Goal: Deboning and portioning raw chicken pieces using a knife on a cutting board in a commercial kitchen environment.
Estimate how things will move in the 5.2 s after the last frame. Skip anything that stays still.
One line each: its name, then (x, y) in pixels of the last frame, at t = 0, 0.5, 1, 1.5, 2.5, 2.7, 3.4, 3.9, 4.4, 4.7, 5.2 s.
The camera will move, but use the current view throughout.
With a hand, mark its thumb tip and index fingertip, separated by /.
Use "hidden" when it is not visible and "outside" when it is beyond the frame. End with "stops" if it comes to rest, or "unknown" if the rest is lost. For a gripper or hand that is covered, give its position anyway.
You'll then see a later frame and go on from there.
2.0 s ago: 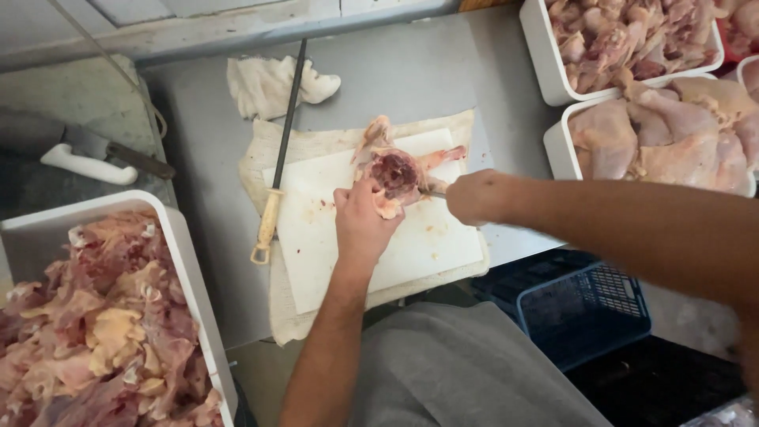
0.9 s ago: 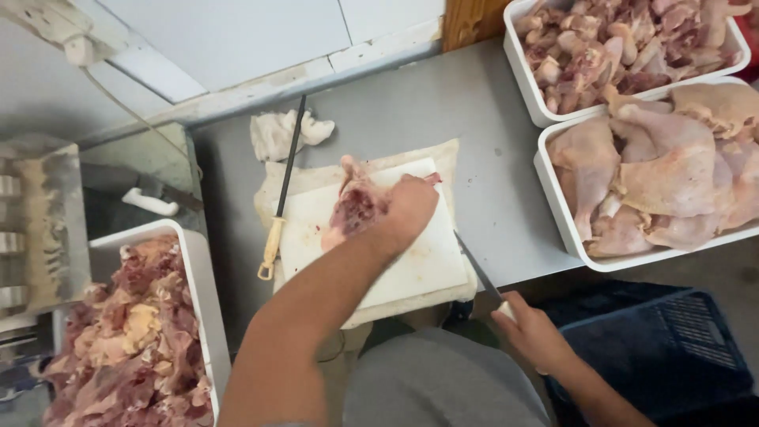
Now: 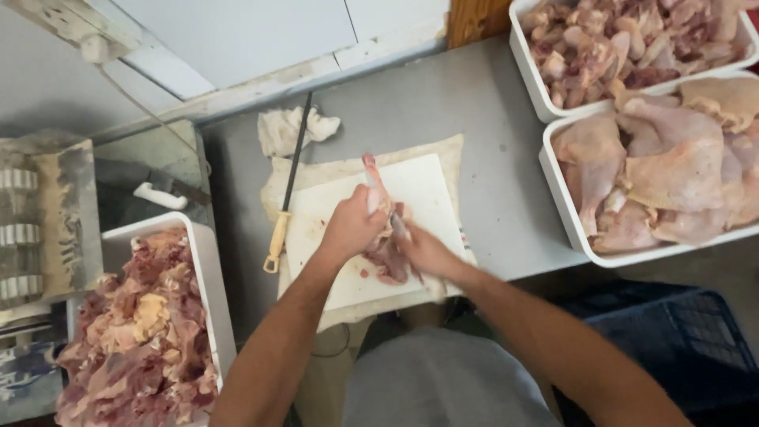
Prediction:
white-handled boning knife: (401, 230) (457, 295) (437, 264) (412, 223) (463, 228) (445, 241) (468, 253) (472, 248) (466, 244) (452, 265) (436, 254)
raw chicken carcass: (387, 243) (388, 230) (398, 213) (399, 211) (421, 245) (423, 253) (409, 262) (415, 272) (394, 244) (406, 239) (399, 242)
left hand: (383, 213)/(369, 203) (369, 237)/(365, 210) (368, 238)/(364, 244) (390, 261)/(389, 259) (420, 246)/(402, 232) (409, 235)/(395, 233) (395, 240)/(385, 235) (393, 267)/(391, 268) (374, 211)/(365, 218) (404, 215)/(387, 210) (381, 200)/(368, 196)
right hand: (393, 238)/(396, 240) (451, 303)/(461, 315) (440, 284)/(448, 280) (412, 259)/(419, 252) (430, 243)/(451, 225) (427, 265)/(450, 245) (446, 263)/(473, 256) (434, 272)/(470, 254) (471, 263)/(480, 239) (471, 277)/(471, 260) (440, 270)/(436, 243)

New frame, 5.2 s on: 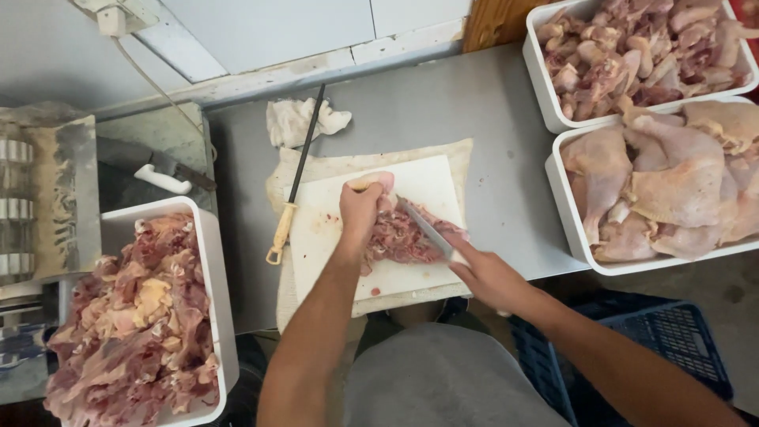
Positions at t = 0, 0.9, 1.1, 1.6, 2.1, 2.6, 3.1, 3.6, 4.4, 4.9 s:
white-handled boning knife: (446, 248) (394, 233) (438, 255) (470, 261) (423, 275) (414, 277) (384, 234) (430, 294) (432, 285) (412, 226)
raw chicken carcass: (406, 235) (398, 235) (400, 233) (427, 215) (432, 210) (453, 184) stops
bony chicken portion with bent wing: hidden hidden hidden hidden hidden (378, 235) (367, 243) (357, 237) (371, 227) (369, 226)
left hand: (393, 192)/(379, 188) (344, 208)/(342, 202) (346, 201)/(330, 194) (381, 221)/(382, 208) (396, 239)/(385, 214) (391, 250)/(378, 227) (361, 260)/(360, 231) (348, 256)/(340, 217) (357, 236)/(358, 211) (360, 233)/(360, 218)
right hand: (450, 263)/(446, 237) (415, 257)/(399, 232) (462, 281)/(439, 253) (474, 282)/(456, 254) (428, 291)/(427, 264) (418, 298)/(419, 268) (398, 270)/(392, 242) (442, 329)/(437, 293) (444, 302)/(432, 273) (425, 244)/(428, 230)

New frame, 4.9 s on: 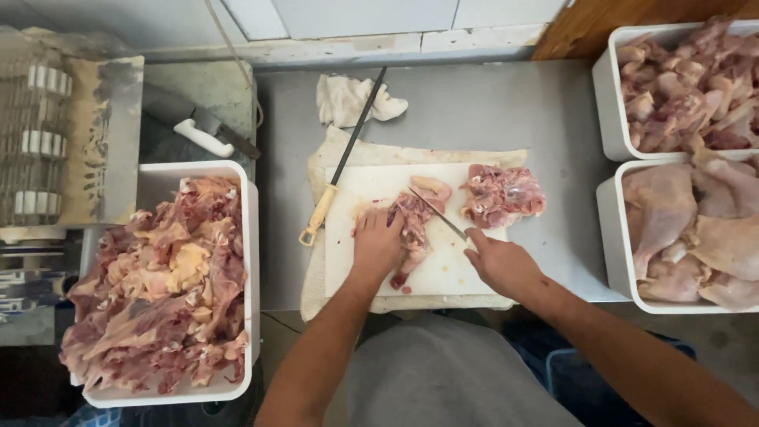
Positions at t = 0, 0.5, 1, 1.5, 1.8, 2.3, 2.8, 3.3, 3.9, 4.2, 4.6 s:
white-handled boning knife: (457, 231) (432, 226) (440, 236) (442, 244) (449, 255) (456, 237) (466, 258) (427, 249) (433, 251) (430, 246) (436, 256)
bony chicken portion with bent wing: (406, 223) (397, 227) (398, 224) (401, 224) (400, 226) (388, 229) (401, 213) (395, 207) stops
small chicken chunk with yellow skin: hidden hidden hidden hidden hidden (428, 202) (446, 180) stops
left hand: (399, 229)/(401, 214) (402, 231)/(403, 212) (398, 229)/(400, 209) (399, 227)/(404, 215) (395, 227)/(400, 212) (387, 239)/(383, 215) (409, 267)/(401, 246) (415, 196)/(397, 178) (418, 201)/(398, 179) stops
right hand: (469, 252)/(471, 237) (439, 245)/(457, 241) (442, 251)/(459, 246) (440, 257)/(459, 251) (455, 269)/(469, 261) (456, 255)/(469, 245) (474, 271)/(479, 259) (437, 259)/(445, 251) stops

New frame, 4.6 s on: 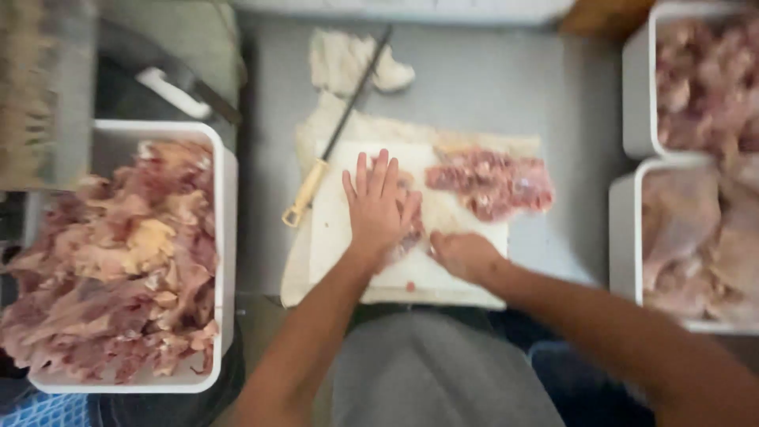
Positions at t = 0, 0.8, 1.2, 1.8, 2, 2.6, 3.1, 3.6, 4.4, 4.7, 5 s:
white-handled boning knife: (429, 244) (432, 248) (411, 235) (410, 228) (412, 230) (408, 226) (397, 227) (408, 231) (412, 231) (411, 232) (465, 247)
slender chicken wing piece: hidden (373, 254) (355, 254) (364, 243) (372, 235) (354, 250) (371, 241) (387, 243) (359, 249) (358, 248) (352, 249)
left hand: (418, 188)/(395, 155) (423, 246)/(394, 231) (397, 240)/(380, 235) (315, 182)/(304, 172) (359, 216)/(343, 207) (386, 236)/(377, 238) (390, 241)/(380, 241) (413, 178)/(384, 159) (412, 238)/(384, 219) (402, 236)/(383, 232) (385, 231)/(374, 237)
right hand: (431, 251)/(441, 242) (441, 256)/(454, 240) (415, 245)/(429, 233) (412, 240)/(432, 232) (414, 244)/(429, 231) (419, 243)/(437, 231) (405, 238)/(409, 214) (410, 242)/(413, 214) (422, 245)/(432, 231) (420, 243)/(429, 234) (478, 261)/(488, 254)

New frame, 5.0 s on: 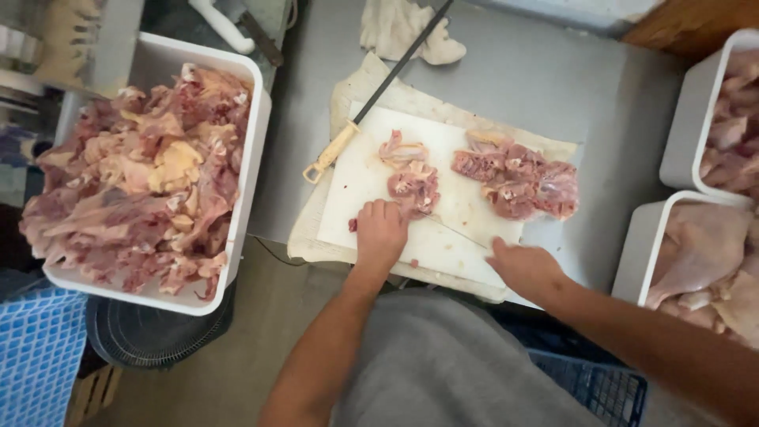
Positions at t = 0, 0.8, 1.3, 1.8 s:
white-handled boning knife: (479, 244) (568, 364) (587, 362) (560, 344)
left hand: (406, 211)/(393, 215) outside (503, 160)/(490, 147) (412, 171)/(424, 163)
right hand: (488, 260)/(500, 256) (553, 381)/(556, 385) (572, 386)/(578, 389) (544, 367)/(553, 368)

